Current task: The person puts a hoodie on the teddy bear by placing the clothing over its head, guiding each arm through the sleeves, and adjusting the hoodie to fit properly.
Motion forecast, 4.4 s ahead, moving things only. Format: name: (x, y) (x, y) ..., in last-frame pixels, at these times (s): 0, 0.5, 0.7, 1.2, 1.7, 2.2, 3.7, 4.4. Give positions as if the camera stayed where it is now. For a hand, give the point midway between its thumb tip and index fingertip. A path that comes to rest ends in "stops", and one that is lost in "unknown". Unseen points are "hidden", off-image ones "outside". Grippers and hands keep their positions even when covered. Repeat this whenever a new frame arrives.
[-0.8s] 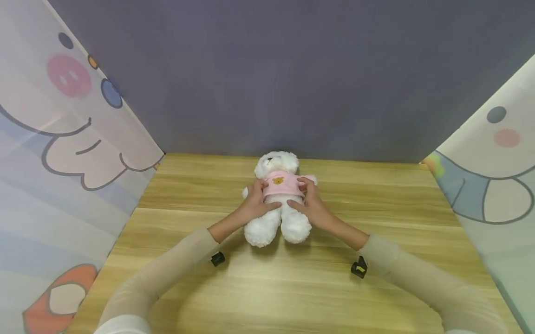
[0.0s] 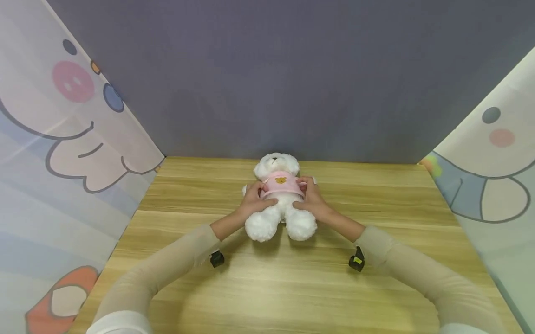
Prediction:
left hand: (271, 197) (266, 206) (260, 204) (266, 184) (271, 194) (265, 197) (258, 184) (255, 183)
right hand: (295, 193) (296, 207) (300, 206) (293, 185) (295, 191) (293, 180) (295, 187) (304, 185)

